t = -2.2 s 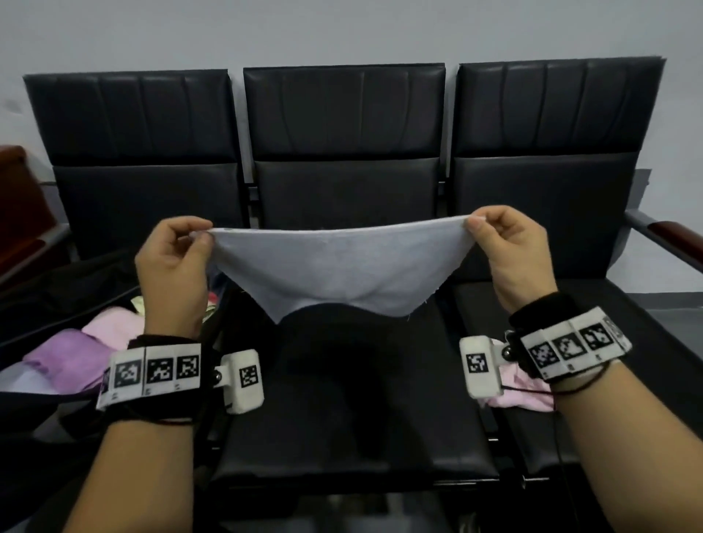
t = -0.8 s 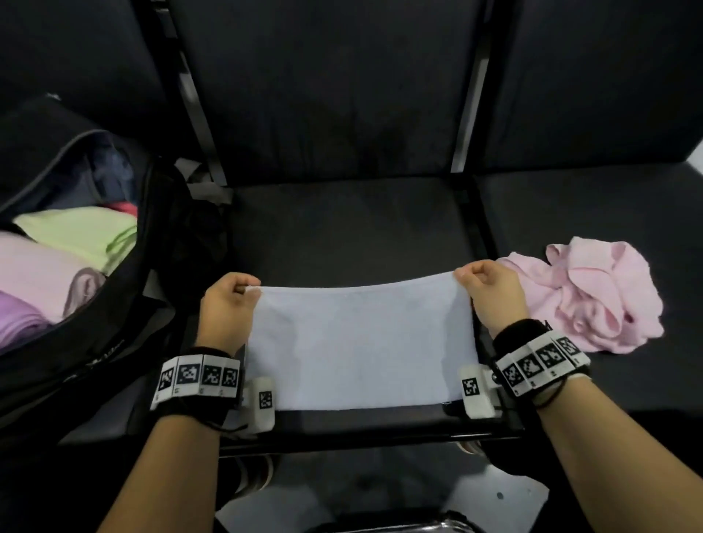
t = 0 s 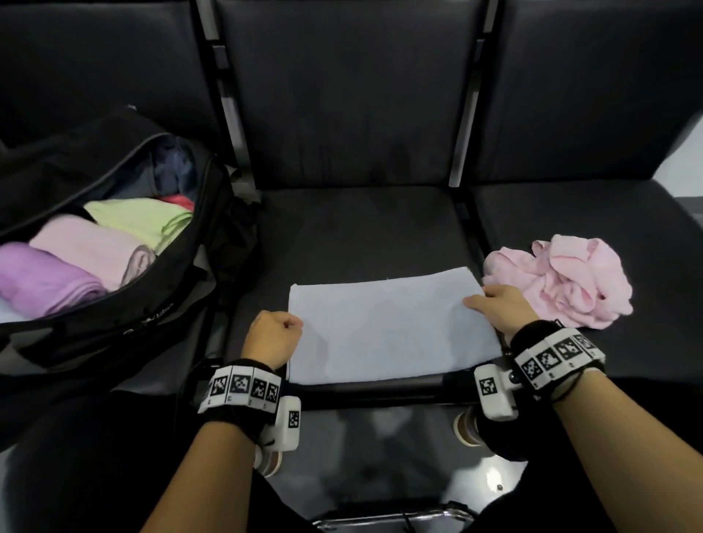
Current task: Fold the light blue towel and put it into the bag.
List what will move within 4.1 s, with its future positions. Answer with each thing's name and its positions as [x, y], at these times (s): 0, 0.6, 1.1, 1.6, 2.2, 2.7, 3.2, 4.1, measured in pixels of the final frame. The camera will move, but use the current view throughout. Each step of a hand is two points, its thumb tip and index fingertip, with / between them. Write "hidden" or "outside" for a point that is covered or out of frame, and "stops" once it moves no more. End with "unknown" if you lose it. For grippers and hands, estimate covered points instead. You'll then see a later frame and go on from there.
light blue towel: [390, 329] [344, 331] [340, 327] [338, 325] [341, 312] [353, 319] [355, 325] [344, 317]
left hand: [292, 325]/[301, 324] [303, 307]/[312, 313] [285, 333]/[304, 309] [288, 331]/[308, 317] [320, 340]/[333, 334] [316, 340]/[316, 329] [313, 317]/[311, 322] [344, 329]/[342, 293]
right hand: [465, 302]/[471, 310] [320, 319]/[317, 299] [360, 339]/[346, 327] [372, 381]/[355, 366] [385, 351]/[368, 337] [393, 320]/[390, 318] [387, 307]/[394, 302] [336, 295]/[330, 269]

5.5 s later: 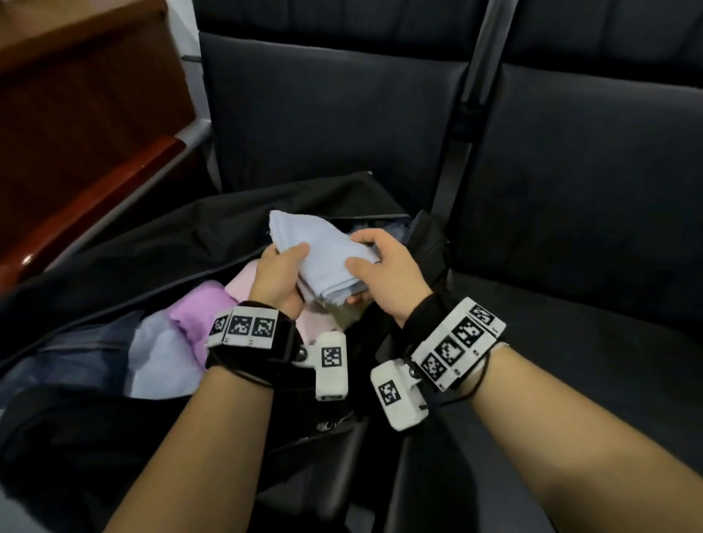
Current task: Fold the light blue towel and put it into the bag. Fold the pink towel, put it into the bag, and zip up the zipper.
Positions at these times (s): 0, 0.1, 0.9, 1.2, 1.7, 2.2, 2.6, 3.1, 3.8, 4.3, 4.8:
left hand: [307, 252]/[307, 248] [310, 268]/[306, 260] [644, 435]/[677, 426] outside outside outside outside outside outside [566, 508]/[592, 530] outside
right hand: [350, 261]/[348, 244] [357, 277]/[348, 260] outside/[694, 445] outside outside outside outside outside outside outside outside

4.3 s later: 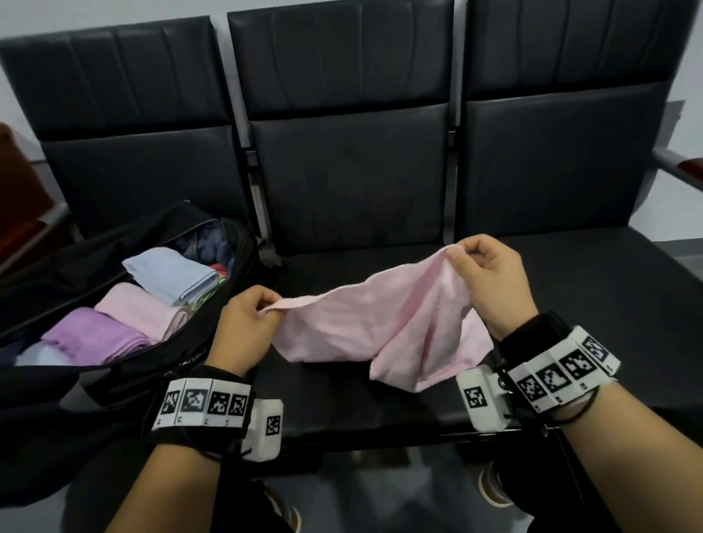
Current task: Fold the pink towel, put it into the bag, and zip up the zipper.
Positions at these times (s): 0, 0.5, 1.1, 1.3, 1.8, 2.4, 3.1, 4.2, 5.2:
pink towel: [387, 321] [388, 353] [363, 321] [359, 320] [375, 317] [375, 351] [375, 358] [325, 341] [336, 313]
left hand: [280, 309]/[286, 310] [380, 301]/[386, 298] [251, 257]/[254, 258] [229, 255]/[232, 254] [315, 226]/[328, 212] [359, 272]/[362, 275] [372, 280]/[377, 283] [267, 245]/[274, 247] [186, 251]/[196, 248]
right hand: [452, 247]/[451, 256] [376, 292]/[371, 297] [447, 294]/[440, 296] [462, 281]/[455, 284] [437, 266]/[411, 250] [372, 282]/[382, 295] [369, 287]/[373, 294] [412, 377]/[428, 369] [447, 250]/[447, 252]

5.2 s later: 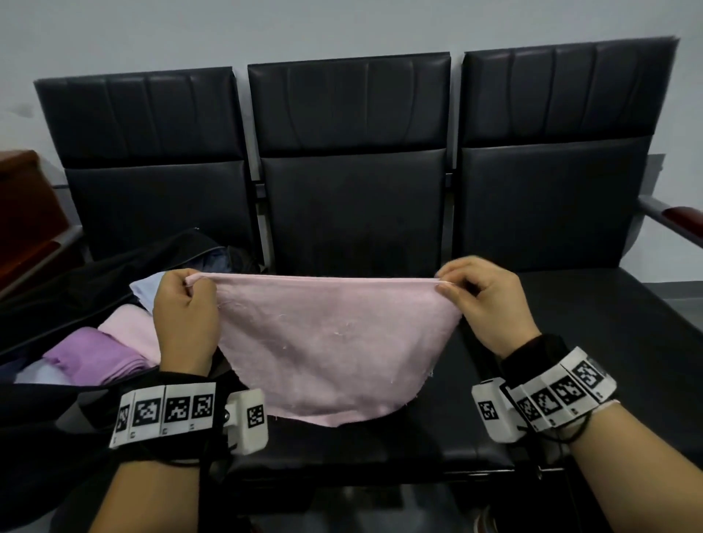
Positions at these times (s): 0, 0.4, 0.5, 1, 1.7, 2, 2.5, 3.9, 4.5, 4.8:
pink towel: [333, 343] [334, 340] [342, 327] [341, 319] [359, 222] [359, 328] [370, 390] [374, 383] [378, 395] [343, 396]
left hand: [195, 279]/[205, 276] [204, 271]/[213, 270] [205, 260]/[214, 259] [169, 240]/[177, 236] [221, 202]/[225, 196] [252, 320]/[256, 323] [265, 386]/[270, 387] [299, 390]/[301, 373] [318, 386]/[319, 372] [319, 372]/[325, 377]
right hand: [439, 287]/[439, 289] [443, 276]/[448, 266] [453, 254]/[452, 247] [511, 203]/[508, 208] [492, 164]/[487, 168] [471, 300]/[463, 306] [469, 352]/[466, 360] [445, 382]/[455, 387] [438, 370]/[428, 364] [358, 376]/[348, 371]

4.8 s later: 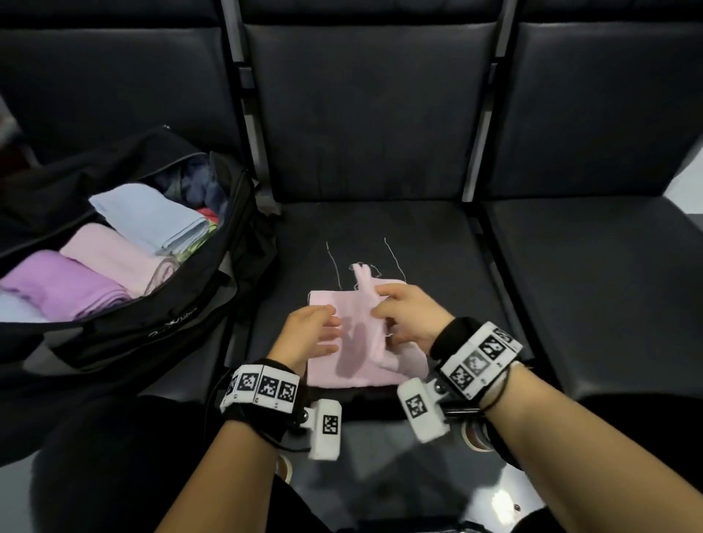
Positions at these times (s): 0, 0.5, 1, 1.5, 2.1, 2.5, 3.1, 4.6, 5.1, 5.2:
pink towel: [360, 335] [358, 336] [362, 337] [361, 332] [364, 329] [381, 345] [383, 347] [69, 235] [10, 208] [12, 209]
left hand: [332, 308]/[338, 313] [323, 340]/[322, 303] [305, 343]/[317, 320] [358, 384]/[357, 350] [336, 355]/[344, 347] [337, 350]/[336, 342] [339, 336]/[333, 334] [138, 248]/[138, 240] [86, 252]/[70, 235] [95, 256]/[80, 236]
right hand: [379, 316]/[367, 309] [384, 338]/[370, 323] [381, 373]/[367, 360] [401, 365]/[381, 358] [402, 362]/[386, 345] [411, 333]/[416, 329] [405, 334]/[420, 335] [177, 273]/[174, 252] [121, 253]/[112, 231] [124, 254]/[110, 241]

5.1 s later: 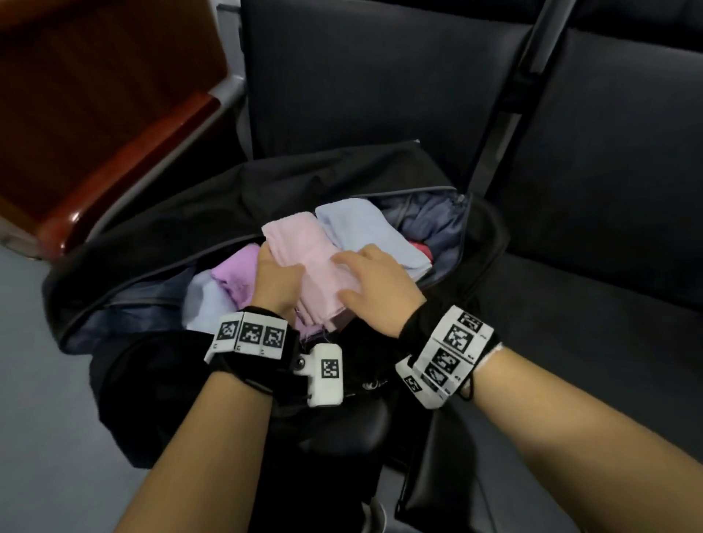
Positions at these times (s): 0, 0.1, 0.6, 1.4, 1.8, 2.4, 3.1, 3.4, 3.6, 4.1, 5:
pink towel: [310, 266] [307, 265] [301, 277] [183, 366] [183, 366] [183, 366] [183, 366] [183, 366] [183, 366] hidden hidden
black duffel bag: [264, 291] [264, 291] [264, 291] [298, 289] [300, 292] [322, 288] [316, 291] [300, 298] [305, 294] [312, 286] [271, 297]
left hand: [298, 269]/[284, 241] [302, 272]/[289, 241] [302, 290]/[297, 267] [83, 355]/[79, 332] [105, 351]/[73, 344] [133, 337]/[132, 337] [97, 351]/[98, 353] [24, 366]/[25, 366] [36, 364]/[18, 340] [209, 315]/[201, 305] [379, 265]/[365, 238]
right hand: [340, 291]/[333, 257] [343, 293]/[329, 268] [335, 306]/[318, 273] [206, 365]/[197, 336] [233, 374]/[242, 374] [113, 387]/[91, 364] [162, 333]/[167, 343] [264, 286]/[266, 300] [271, 287]/[273, 302] [248, 286]/[251, 303] [405, 227]/[414, 240]

